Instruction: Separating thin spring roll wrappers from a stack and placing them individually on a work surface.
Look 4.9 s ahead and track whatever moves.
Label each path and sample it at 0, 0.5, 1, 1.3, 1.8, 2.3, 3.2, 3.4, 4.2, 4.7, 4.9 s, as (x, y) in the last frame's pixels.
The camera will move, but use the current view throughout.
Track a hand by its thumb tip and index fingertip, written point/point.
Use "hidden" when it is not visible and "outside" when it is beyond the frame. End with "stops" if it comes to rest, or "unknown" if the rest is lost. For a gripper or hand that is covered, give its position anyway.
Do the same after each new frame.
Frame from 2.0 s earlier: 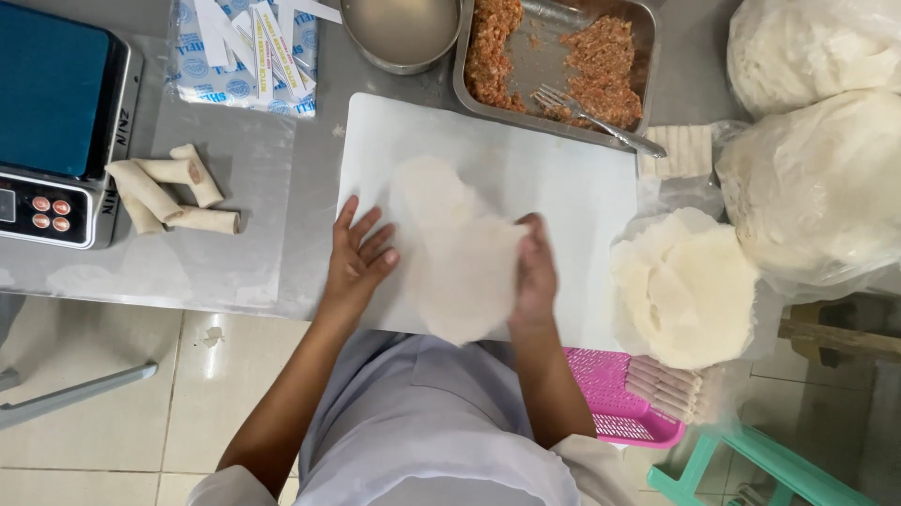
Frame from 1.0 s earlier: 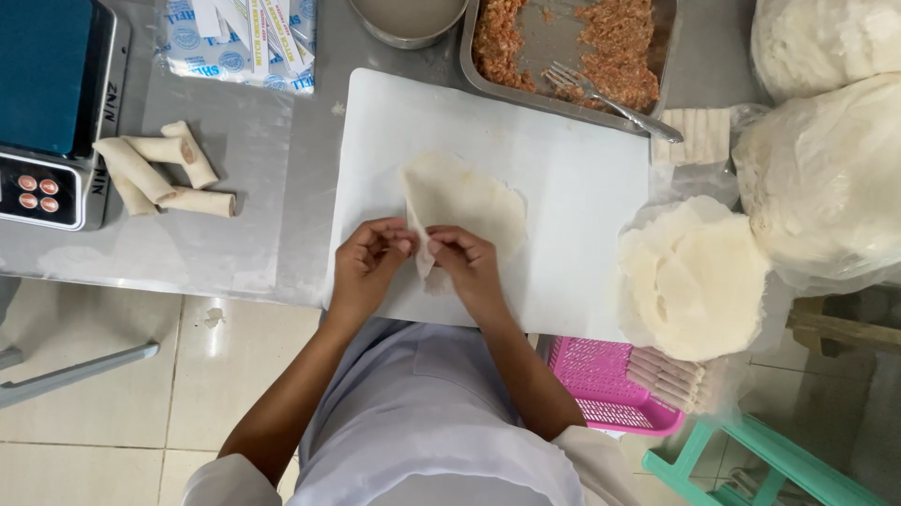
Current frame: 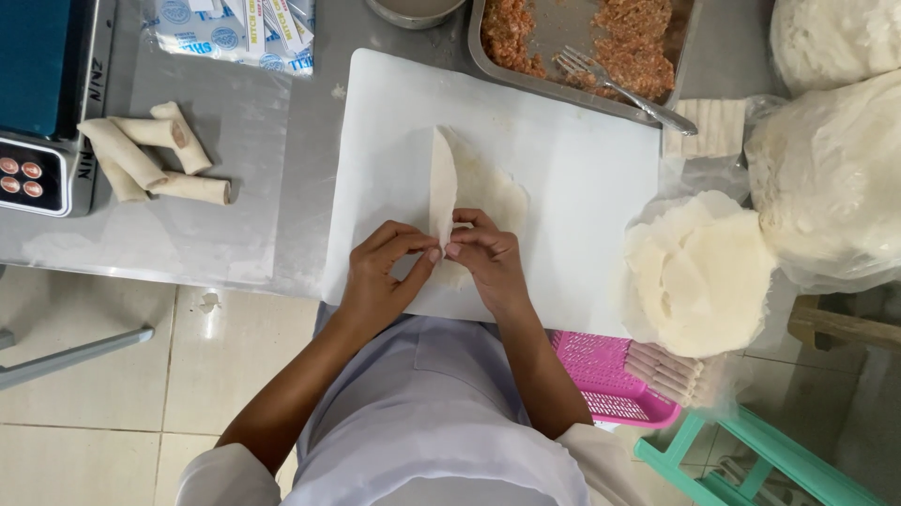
thin round spring roll wrapper: (467, 197) (467, 195) (466, 197) (466, 196) (465, 195) (466, 200) (459, 236) (469, 218) (477, 202) stops
left hand: (435, 250)/(438, 243) (426, 251)/(426, 253) (424, 250)/(423, 255) (421, 254)/(421, 258) (420, 251)/(419, 252) (419, 257)/(418, 259) (394, 231)/(368, 182) (372, 231)/(375, 204) (421, 244)/(416, 214) (440, 252)/(440, 243) (443, 254)/(436, 244)
right hand: (448, 246)/(445, 239) (434, 252)/(428, 246) (434, 250)/(431, 246) (433, 247)/(431, 249) (427, 247)/(425, 250) (426, 254)/(421, 255) (557, 238)/(553, 238) (547, 219)/(564, 204) (437, 247)/(438, 242) (457, 239)/(449, 234) (446, 247)/(439, 237)

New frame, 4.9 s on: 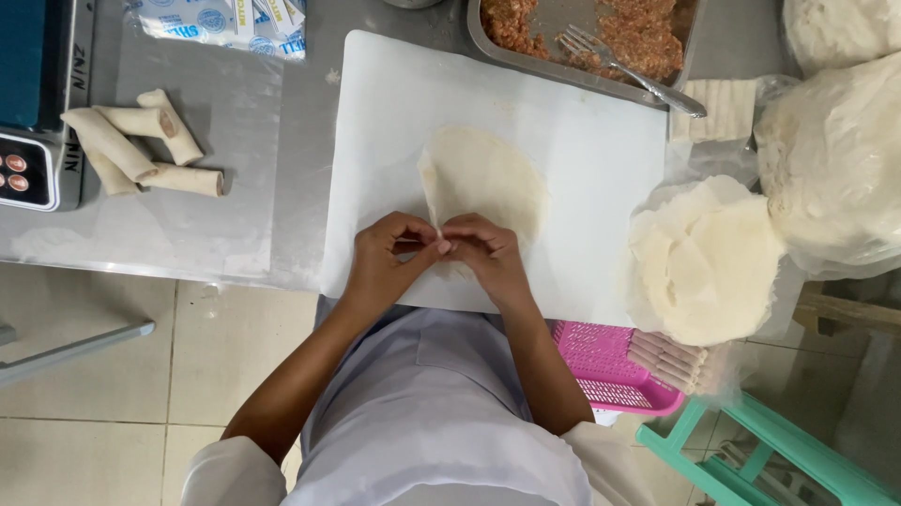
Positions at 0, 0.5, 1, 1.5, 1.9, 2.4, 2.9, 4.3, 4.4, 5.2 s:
thin round spring roll wrapper: (479, 188) (446, 184) (454, 181) (463, 183) (464, 184) (466, 190) (465, 194) (444, 224) (445, 228) (438, 238)
left hand: (445, 244)/(438, 234) (356, 219)/(368, 207) (380, 225)/(378, 210) (402, 224)/(404, 212) (392, 235)/(406, 206) (410, 225)/(410, 200) (411, 228)/(416, 221) (408, 221)/(411, 203) (421, 228)/(419, 194) (396, 232)/(415, 201)
right hand: (447, 237)/(440, 227) (437, 240)/(432, 221) (406, 239)/(400, 224) (443, 219)/(440, 221) (446, 214)/(454, 228) (433, 221)/(425, 215) (426, 222)/(425, 213) (451, 208)/(454, 212) (448, 209)/(443, 206) (468, 207)/(465, 220)

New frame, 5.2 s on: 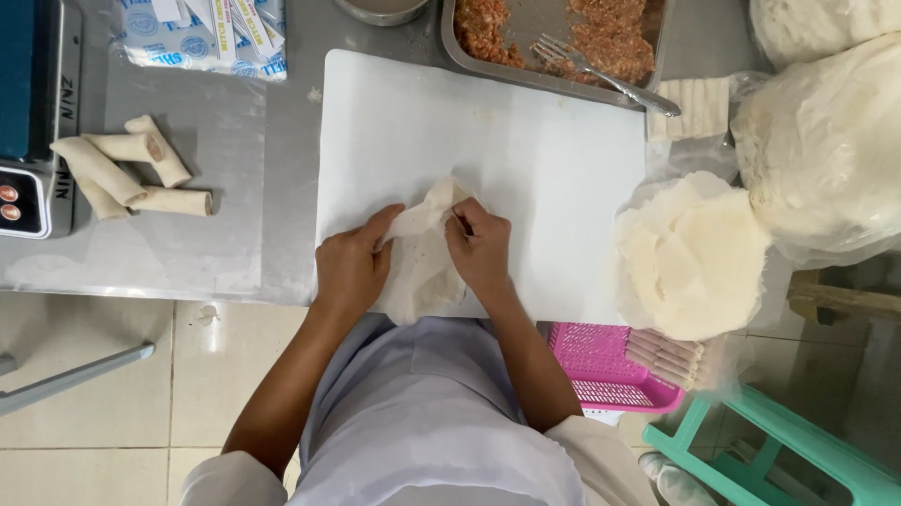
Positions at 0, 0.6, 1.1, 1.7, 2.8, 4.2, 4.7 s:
thin round spring roll wrapper: (425, 245) (428, 245) (424, 238) (421, 237) (450, 243) (436, 200) (427, 195)
thin round spring roll wrapper: hidden hidden hidden hidden hidden (546, 224) (614, 232)
left hand: (383, 240)/(400, 209) (396, 238)/(410, 209) (379, 233)/(391, 207) (397, 213)/(414, 213) (415, 223)/(427, 223) (388, 190)/(372, 166) (468, 234)/(483, 198)
right hand: (454, 212)/(451, 225) (455, 219)/(455, 222) (464, 200)/(450, 200) (509, 238)/(449, 220) (479, 204)/(472, 217) (603, 224)/(596, 232) (671, 241)/(675, 251)

